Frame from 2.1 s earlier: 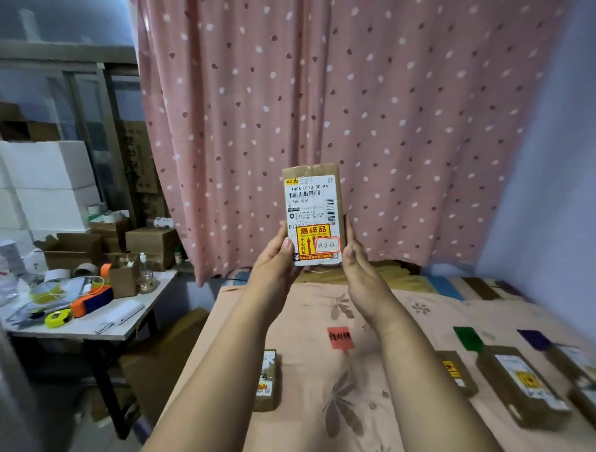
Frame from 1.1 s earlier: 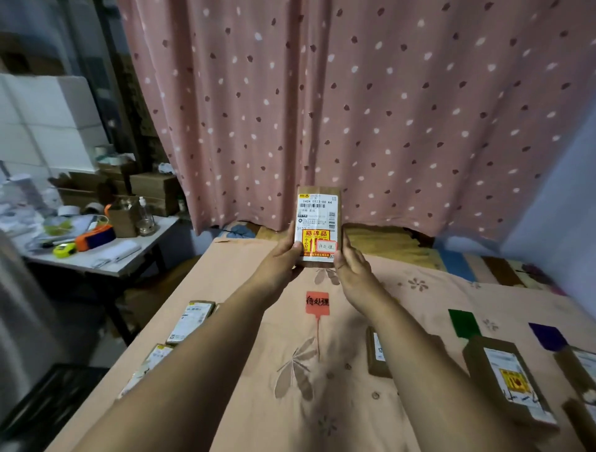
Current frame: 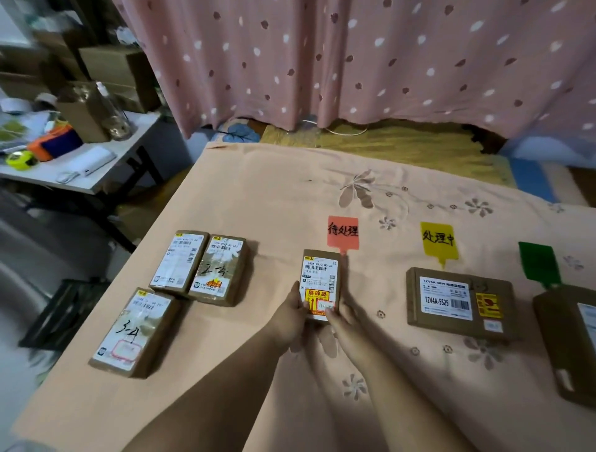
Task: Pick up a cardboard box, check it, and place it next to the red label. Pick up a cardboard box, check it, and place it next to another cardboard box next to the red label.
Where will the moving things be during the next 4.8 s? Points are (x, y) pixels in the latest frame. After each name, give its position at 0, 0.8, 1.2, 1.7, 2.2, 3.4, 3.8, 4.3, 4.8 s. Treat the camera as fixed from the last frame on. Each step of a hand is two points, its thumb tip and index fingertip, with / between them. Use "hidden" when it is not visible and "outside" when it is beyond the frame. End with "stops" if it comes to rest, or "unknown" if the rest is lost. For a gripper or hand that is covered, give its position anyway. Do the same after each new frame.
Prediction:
small cardboard box marked 3-4: (136, 331) (136, 331) (136, 331) (136, 331) (136, 331) (119, 328) outside hidden hidden
left hand: (312, 304)/(317, 287) (291, 242)/(285, 235) (175, 99)/(185, 86) outside outside (79, 354)/(109, 344) outside unknown
right hand: (323, 308)/(325, 292) (372, 271)/(379, 249) (393, 152)/(395, 126) (280, 143)/(312, 112) (94, 209)/(144, 182) (125, 359)/(144, 335) outside unknown

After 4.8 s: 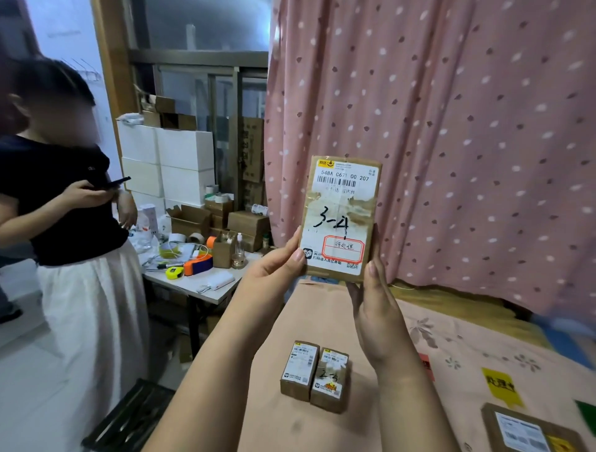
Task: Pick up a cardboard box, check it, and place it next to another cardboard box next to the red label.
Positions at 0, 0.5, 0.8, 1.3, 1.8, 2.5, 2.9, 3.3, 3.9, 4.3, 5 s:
small cardboard box marked 3-4: (339, 218) (408, 217) (441, 222) (499, 246) (498, 306) (460, 392) (449, 415) (449, 419) stops
left hand: (305, 257)/(313, 236) (379, 250)/(377, 231) (414, 250)/(412, 233) (484, 271)/(477, 254) (499, 327)/(498, 315) (467, 426)/(466, 415) (455, 440)/(437, 423) (452, 444)/(431, 420) (471, 356)/(456, 347) (481, 306)/(464, 301) (349, 298)/(341, 304)
right hand: (362, 261)/(352, 233) (433, 254)/(438, 231) (467, 254)/(474, 232) (538, 275)/(537, 253) (533, 323)/(524, 305) (485, 410)/(473, 400) (471, 435)/(462, 426) (462, 437)/(455, 427) (508, 388)/(505, 370) (529, 329)/(523, 310) (410, 327)/(408, 313)

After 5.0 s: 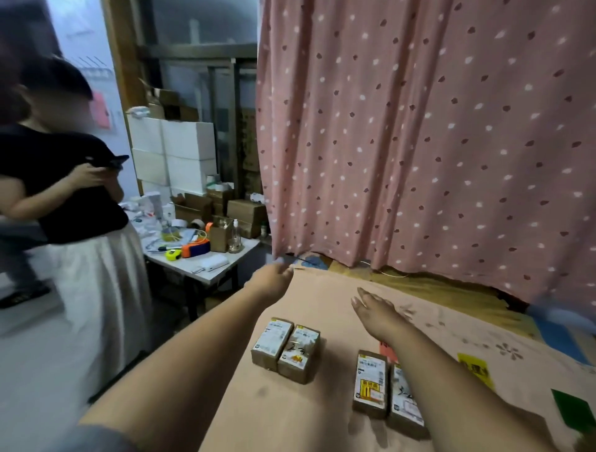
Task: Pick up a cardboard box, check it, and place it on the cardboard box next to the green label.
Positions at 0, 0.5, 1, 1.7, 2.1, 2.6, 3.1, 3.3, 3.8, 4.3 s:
small cardboard box marked 2-4 with torn side: (299, 352) (299, 352) (301, 349) (311, 331) (327, 246) (325, 155) (341, 157) (332, 158) (331, 144) (335, 143)
left hand: (293, 267)/(290, 274) (274, 297)/(274, 304) (290, 350)/(292, 355) (294, 334)/(300, 326) (304, 256)/(309, 245) (294, 180)/(299, 164) (283, 173)/(293, 162) (290, 176)/(317, 174) (300, 154)/(317, 150) (303, 167)/(324, 154)
right hand: (353, 297)/(358, 287) (314, 315)/(325, 311) (300, 360)/(304, 359) (315, 350)/(317, 347) (335, 272)/(341, 258) (332, 192)/(340, 170) (355, 196)/(359, 175) (349, 198)/(342, 180) (338, 176)/(335, 153) (334, 176)/(334, 154)

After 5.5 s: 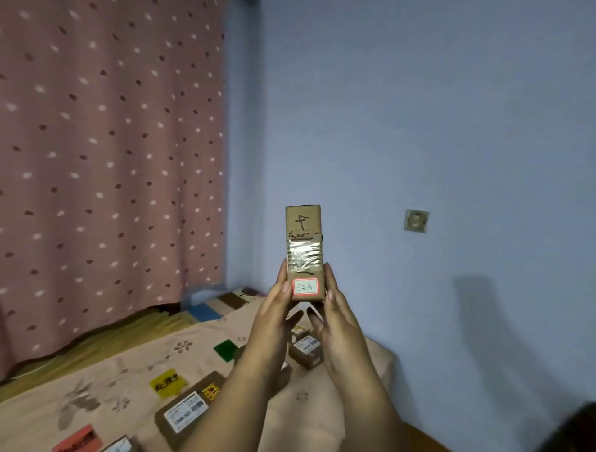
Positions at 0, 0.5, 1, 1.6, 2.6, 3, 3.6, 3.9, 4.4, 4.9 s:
small cardboard box marked 2-4 with torn side: (304, 253) (427, 267) (432, 263) (379, 232) (311, 231) (297, 247) (267, 299) (261, 323) (259, 337) (260, 335)
left hand: (294, 280)/(298, 263) (413, 296)/(410, 277) (415, 287)/(412, 270) (368, 247)/(365, 236) (298, 247)/(282, 244) (275, 263)/(275, 262) (261, 310)/(263, 312) (258, 334)/(264, 332) (259, 343)/(256, 345) (257, 344)/(260, 338)
right hand: (324, 286)/(319, 264) (446, 300)/(438, 277) (446, 296)/(440, 275) (387, 255)/(382, 242) (308, 247)/(296, 242) (296, 260)/(284, 258) (274, 307)/(267, 315) (269, 330)/(264, 335) (269, 346)/(263, 343) (267, 337)/(263, 345)

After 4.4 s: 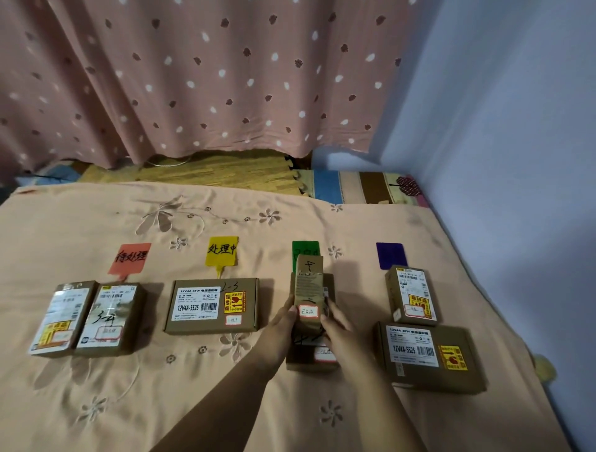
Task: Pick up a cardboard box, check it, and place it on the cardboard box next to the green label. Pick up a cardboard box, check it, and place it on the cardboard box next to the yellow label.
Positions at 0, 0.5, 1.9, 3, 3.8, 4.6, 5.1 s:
left hand: (298, 304)/(306, 295) (295, 302)/(307, 296) (242, 173)/(238, 172) unknown
right hand: (318, 315)/(323, 298) (320, 303)/(321, 300) (359, 197)/(359, 181) outside outside outside outside

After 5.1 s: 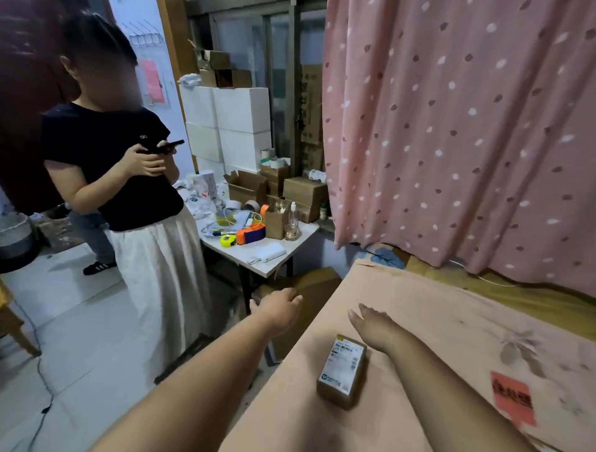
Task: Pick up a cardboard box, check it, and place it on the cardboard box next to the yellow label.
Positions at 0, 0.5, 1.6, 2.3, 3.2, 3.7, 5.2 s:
small cardboard box with white shipping label: (342, 370) (343, 372) (401, 221) (432, 201) (529, 206) outside outside
left hand: (299, 292)/(296, 292) (322, 365)/(330, 375) (369, 241)/(370, 228) (395, 218)/(426, 208) (524, 238)/(537, 198) outside unknown
right hand: (352, 309)/(362, 304) (341, 381)/(340, 367) (415, 248)/(417, 227) (459, 230)/(468, 203) outside/(582, 223) outside unknown

